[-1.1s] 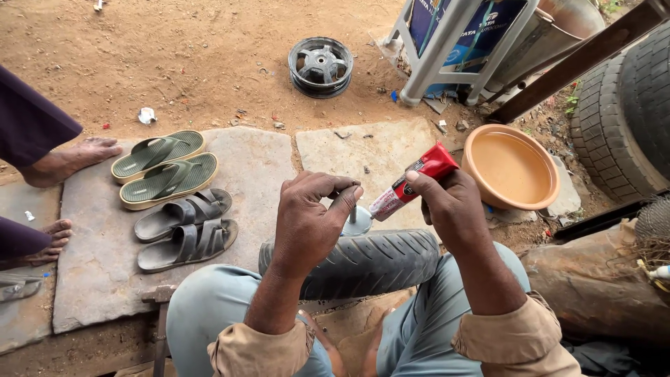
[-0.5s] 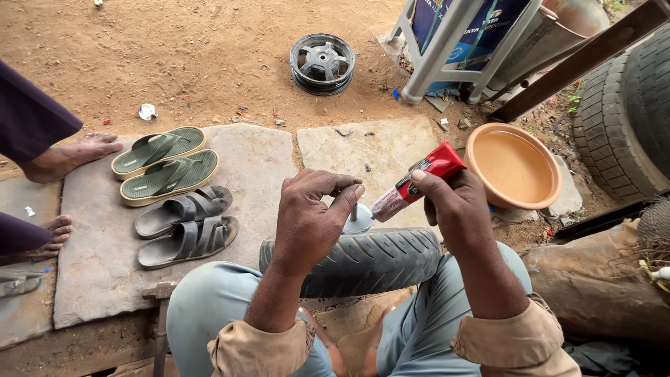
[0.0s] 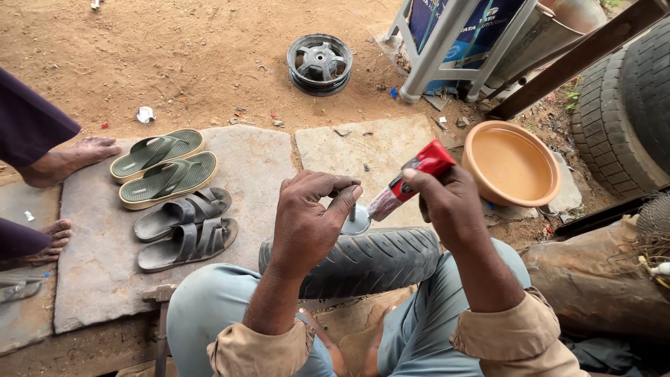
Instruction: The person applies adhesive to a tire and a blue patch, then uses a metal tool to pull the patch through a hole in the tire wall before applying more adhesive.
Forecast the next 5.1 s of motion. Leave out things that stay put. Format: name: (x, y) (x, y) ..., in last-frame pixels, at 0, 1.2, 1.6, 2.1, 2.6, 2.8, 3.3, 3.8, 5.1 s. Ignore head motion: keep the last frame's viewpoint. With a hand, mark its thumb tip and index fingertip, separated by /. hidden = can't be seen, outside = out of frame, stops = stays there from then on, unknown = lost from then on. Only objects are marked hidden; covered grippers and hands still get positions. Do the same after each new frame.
red and silver adhesive tube: (410, 181) (406, 182) (411, 179) (404, 176) (400, 176) (400, 175) stops
left hand: (358, 193)/(356, 188) (357, 194)/(357, 188) (356, 194)/(357, 186) (357, 194)/(359, 187) (359, 196)/(361, 188) (359, 197)/(362, 188) (359, 197)/(365, 188) (359, 194)/(365, 186) (362, 198)/(370, 190)
right hand: (411, 174)/(409, 180) (409, 173)/(409, 179) (410, 171)/(412, 179) (406, 170)/(402, 173) (403, 167)/(404, 175) (404, 167)/(403, 175) (401, 164)/(403, 171) stops

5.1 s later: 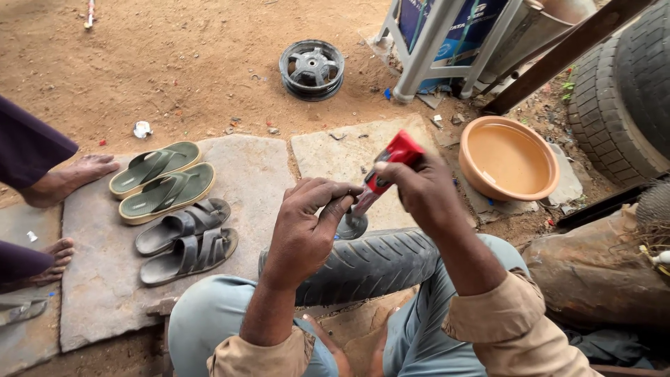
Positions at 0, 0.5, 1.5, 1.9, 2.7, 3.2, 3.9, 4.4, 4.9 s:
red and silver adhesive tube: (386, 172) (408, 186) (339, 220) (310, 207) (316, 212) (319, 213) (340, 222) (375, 172) (369, 127)
round blue-grey plug patch: (353, 224) (334, 198) (319, 195) (292, 189) (294, 193) (297, 194) (318, 205) hidden hidden
small black tube cap: hidden hidden hidden hidden (363, 212) (348, 220) (391, 187) (409, 174) (400, 121)
left hand: (351, 201)/(358, 192) (327, 185)/(333, 177) (295, 176)/(300, 172) (266, 174)/(269, 171) (267, 177)/(273, 173) (272, 177)/(276, 174) (295, 189)/(299, 186) (318, 143)/(319, 142) (316, 106)/(319, 109)
right hand: (385, 164)/(389, 170) (426, 155)/(405, 162) (350, 191)/(335, 219) (410, 200)/(400, 189) (369, 225)/(367, 207) (350, 228)/(351, 217) (361, 231)/(379, 224) (539, 285)/(542, 281) outside

